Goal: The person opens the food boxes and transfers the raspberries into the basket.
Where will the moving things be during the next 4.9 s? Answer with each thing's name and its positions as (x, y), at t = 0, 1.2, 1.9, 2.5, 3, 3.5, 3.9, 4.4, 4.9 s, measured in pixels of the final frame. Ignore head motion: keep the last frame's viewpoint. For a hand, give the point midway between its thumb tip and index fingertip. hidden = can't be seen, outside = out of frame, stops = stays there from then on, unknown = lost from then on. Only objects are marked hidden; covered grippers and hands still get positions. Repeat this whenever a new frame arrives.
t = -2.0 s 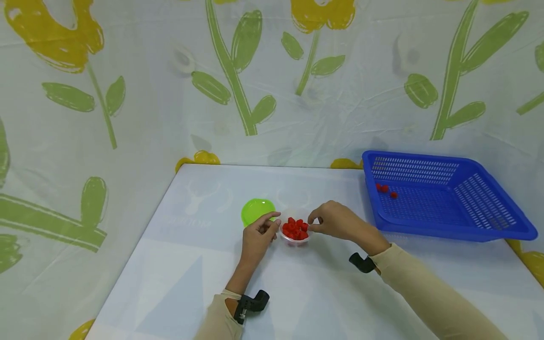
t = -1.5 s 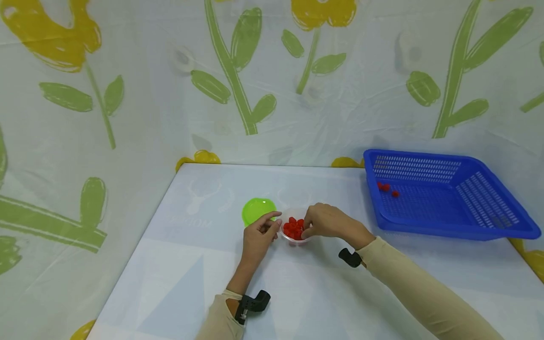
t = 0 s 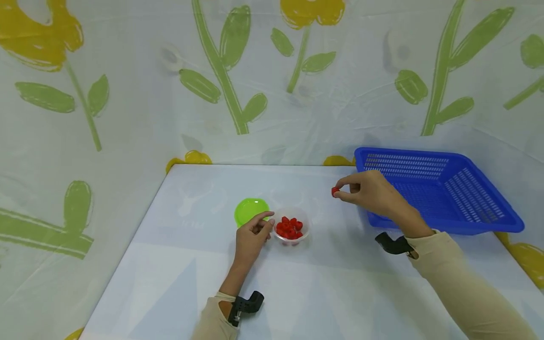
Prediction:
red raspberry: (335, 192) (393, 153) (396, 168) (391, 177) (391, 181) (381, 175) stops
right hand: (335, 197) (390, 159) (395, 175) (390, 184) (393, 188) (392, 176) (381, 170) (345, 194) (302, 224)

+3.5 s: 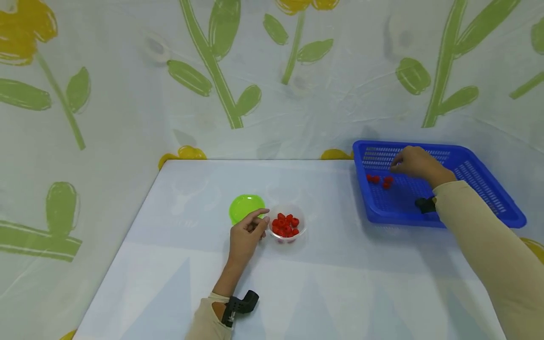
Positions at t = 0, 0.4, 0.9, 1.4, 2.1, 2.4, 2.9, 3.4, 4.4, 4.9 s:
red raspberry: hidden hidden hidden hidden (287, 231) (286, 230) (300, 212) (349, 191) (397, 156) (394, 161)
right hand: (391, 172) (380, 167) (342, 193) (297, 223) (287, 234) (286, 233) (302, 217) (353, 197) (398, 159) (394, 162)

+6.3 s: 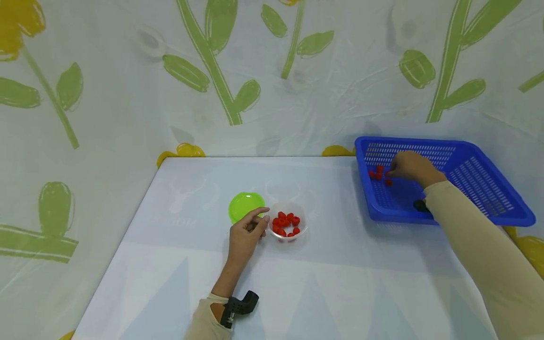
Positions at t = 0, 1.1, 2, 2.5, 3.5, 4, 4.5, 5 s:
red raspberry: hidden hidden (295, 221) (295, 221) (295, 221) (295, 220) (295, 216) (304, 206)
right hand: (390, 178) (370, 164) (313, 205) (299, 220) (294, 222) (293, 223) (294, 220) (305, 210)

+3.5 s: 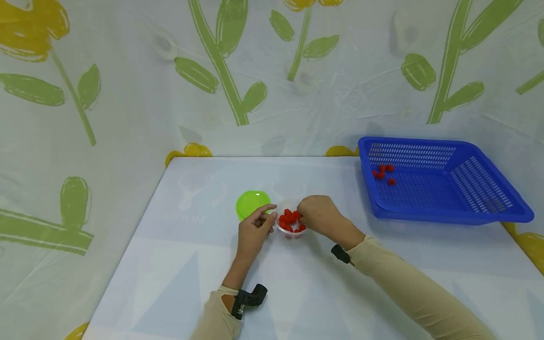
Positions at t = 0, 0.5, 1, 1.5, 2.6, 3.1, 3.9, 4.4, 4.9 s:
red raspberry: (301, 217) (301, 217) (302, 212) (311, 202) (362, 175) (377, 168) (399, 157) (401, 160) (410, 149)
right hand: (300, 219) (299, 220) (300, 216) (312, 206) (366, 179) (382, 170) (401, 162) (404, 165) (409, 156)

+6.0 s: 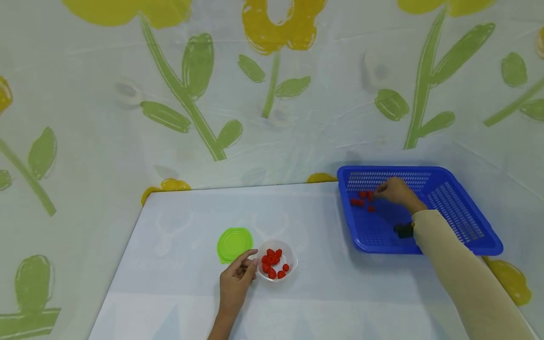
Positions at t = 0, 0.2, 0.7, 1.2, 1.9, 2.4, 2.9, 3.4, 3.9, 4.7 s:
red raspberry: hidden hidden hidden hidden hidden (276, 257) (279, 250) (290, 238) (317, 222) (349, 202)
right hand: (374, 197) (373, 198) (376, 196) (348, 208) (279, 255) (276, 262) (277, 256) (291, 244) (319, 229) (352, 207)

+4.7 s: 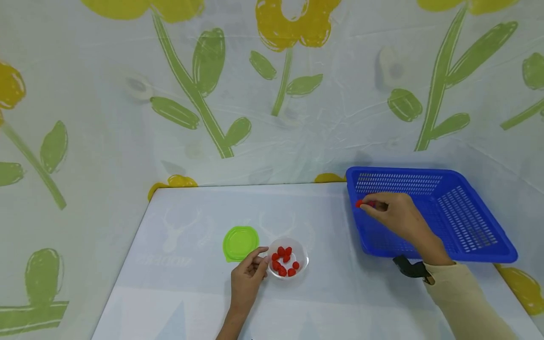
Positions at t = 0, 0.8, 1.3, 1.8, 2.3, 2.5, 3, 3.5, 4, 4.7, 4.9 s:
red raspberry: (360, 204) (376, 195) (381, 192) (383, 190) (386, 190) (388, 191) (386, 196) stops
right hand: (362, 209) (379, 198) (384, 195) (387, 192) (390, 192) (391, 193) (390, 198) (388, 199) (383, 193) (341, 220) (328, 230)

